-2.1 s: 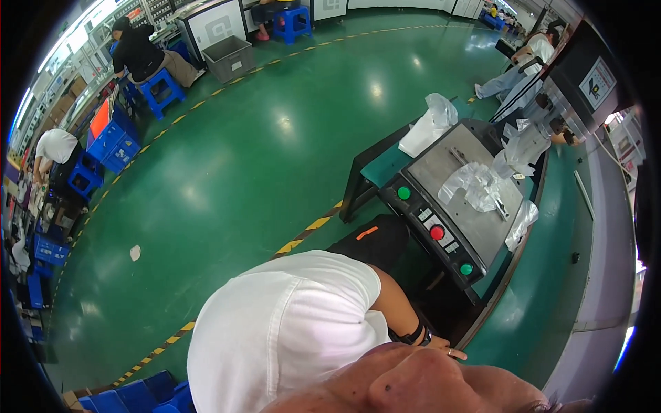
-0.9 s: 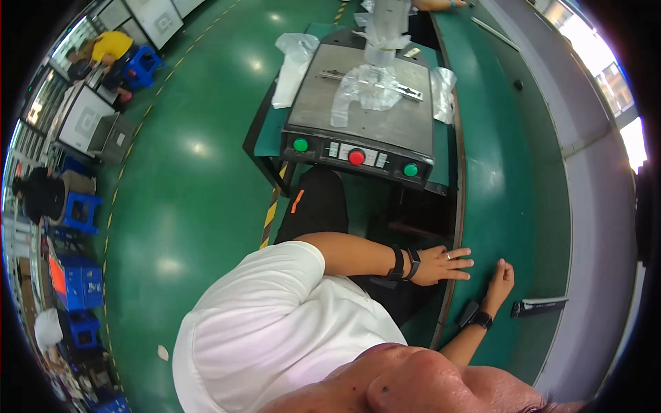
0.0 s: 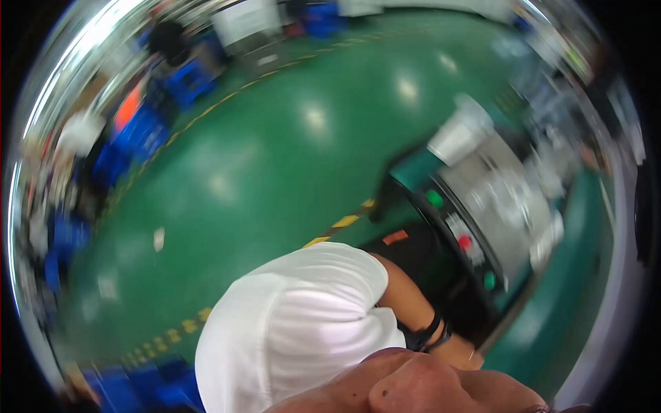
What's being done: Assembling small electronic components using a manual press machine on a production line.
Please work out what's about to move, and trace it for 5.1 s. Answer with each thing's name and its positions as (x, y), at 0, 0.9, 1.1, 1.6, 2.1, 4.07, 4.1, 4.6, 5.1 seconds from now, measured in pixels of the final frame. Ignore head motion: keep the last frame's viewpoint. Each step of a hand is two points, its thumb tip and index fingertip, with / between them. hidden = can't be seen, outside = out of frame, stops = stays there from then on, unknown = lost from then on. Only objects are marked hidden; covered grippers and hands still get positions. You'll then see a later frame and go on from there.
left hand: (446, 375)/(465, 384) (429, 297)/(425, 291) (425, 298)/(422, 291) (423, 298)/(421, 291) (422, 296)/(421, 290) (448, 377)/(458, 379) (447, 379)/(460, 382) (435, 388)/(458, 386) (434, 384)/(461, 387)
right hand: (517, 341)/(517, 334) (531, 253)/(528, 247) (530, 260)/(527, 253) (528, 274)/(525, 268) (527, 279)/(523, 273) (483, 377)/(475, 379) (484, 377)/(476, 379) (485, 382)/(479, 382) (489, 383)/(481, 385)

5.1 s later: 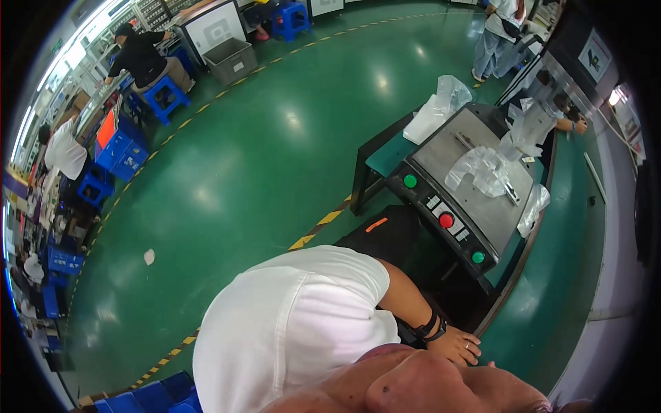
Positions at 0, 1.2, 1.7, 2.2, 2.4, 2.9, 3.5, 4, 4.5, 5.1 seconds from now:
black three-pin plug adapter: outside outside outside outside outside outside outside outside outside (495, 253)
left hand: (436, 369)/(464, 370) (437, 366)/(464, 371) (438, 363)/(464, 371) (437, 364)/(463, 371) (436, 364)/(462, 371) (444, 351)/(466, 358) (442, 349)/(463, 358) unknown
right hand: (493, 363)/(485, 365) (492, 363)/(485, 366) (492, 363)/(484, 365) (492, 362)/(485, 364) (490, 362)/(483, 364) (487, 344)/(482, 346) (499, 380)/(496, 380) outside outside (474, 279)/(503, 262)

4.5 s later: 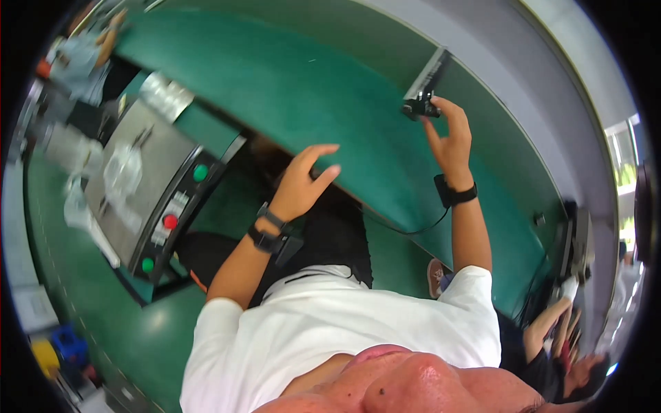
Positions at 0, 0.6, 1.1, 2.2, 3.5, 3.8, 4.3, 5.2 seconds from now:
black three-pin plug adapter: (423, 105) (182, 197) (124, 146) (112, 167) (111, 172) (111, 172) (114, 167) (119, 160)
left hand: (331, 168)/(334, 147) (170, 199)/(184, 172) (142, 211)/(154, 193) unknown
right hand: (429, 118)/(435, 102) (207, 201)/(181, 169) (140, 150)/(133, 128) (124, 166)/(121, 149) (215, 170)/(215, 139) (218, 169)/(220, 137) (215, 169)/(217, 137) (332, 167)/(328, 146)

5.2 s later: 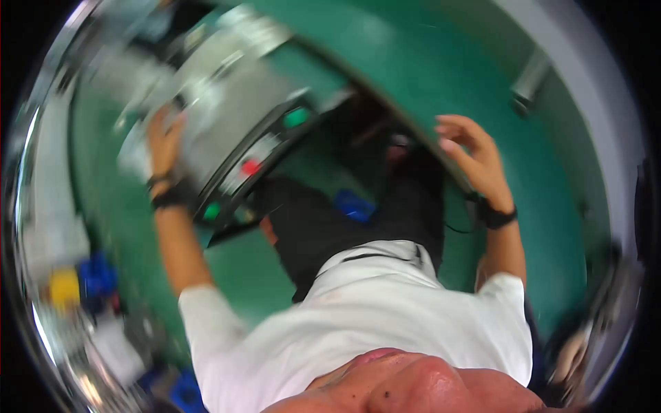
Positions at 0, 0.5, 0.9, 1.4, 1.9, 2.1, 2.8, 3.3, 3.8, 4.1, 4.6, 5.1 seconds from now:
black three-pin plug adapter: (178, 103) (196, 116) (214, 129) (451, 41) (463, 30) (466, 20) stops
black three-pin plug adapter: (586, 212) (586, 212) (581, 189) (576, 186) (573, 109) (495, 51) (180, 103) (180, 107) (179, 102) stops
left hand: (177, 120)/(167, 113) (157, 115)/(148, 108) (209, 135)/(194, 122) (460, 52)/(455, 31) (469, 32)/(453, 14) (431, 59)/(423, 48) (222, 242)/(224, 235) (214, 240)/(215, 232) (206, 230)/(201, 223) (207, 220)/(178, 220) (211, 219)/(180, 220) (210, 226)/(179, 228)
right hand: (443, 141)/(440, 117) (583, 199)/(587, 202) (577, 188)/(580, 191) (568, 194)/(577, 186) (549, 124)/(559, 104) (476, 73)/(476, 38) (185, 111)/(176, 93) (179, 106)/(176, 94) (189, 103)/(179, 80) (278, 96)/(281, 64) (295, 119)/(302, 88) (293, 120)/(298, 89)

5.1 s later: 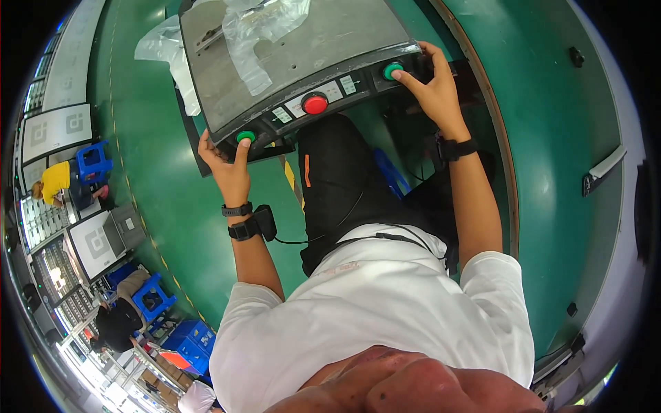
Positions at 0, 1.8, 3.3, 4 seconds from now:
black three-pin plug adapter: outside outside (217, 153) (228, 171)
black three-pin plug adapter: (571, 309) hidden outside outside
left hand: (245, 141)/(207, 131) (225, 33)/(205, 23) (217, 161)/(210, 133) (240, 164)/(227, 151)
right hand: (397, 72)/(417, 44) (570, 297)/(576, 293) (267, 2)/outside outside

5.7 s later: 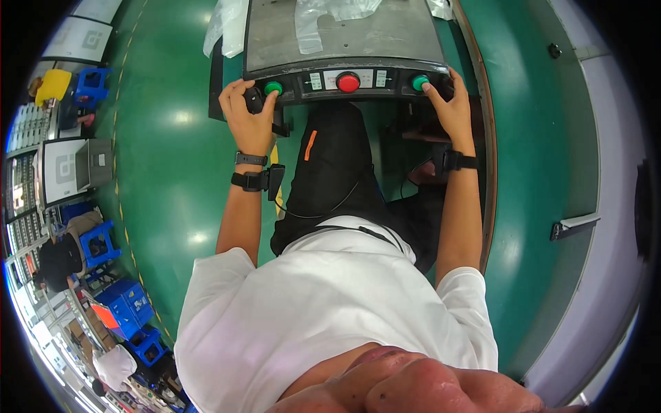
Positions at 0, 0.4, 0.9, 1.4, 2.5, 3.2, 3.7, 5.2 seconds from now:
black three-pin plug adapter: (253, 99) (379, 174) (445, 208) (479, 175) (578, 145) (588, 150) stops
black three-pin plug adapter: hidden hidden hidden hidden outside (357, 37) (408, 165) (441, 198)
left hand: (276, 93)/(253, 82) (359, 174)/(364, 104) (401, 193)/(420, 142) (465, 207)/(458, 138) outside (346, 55)/(352, 28) (390, 166)/(424, 133) (423, 194)/(438, 167)
right hand: (428, 85)/(450, 68) (389, 179)/(403, 130) (421, 198)/(450, 180) (479, 201)/(458, 151) (575, 149)/(586, 165) (444, 111)/(455, 77) (411, 186)/(435, 164) (427, 212)/(462, 200)

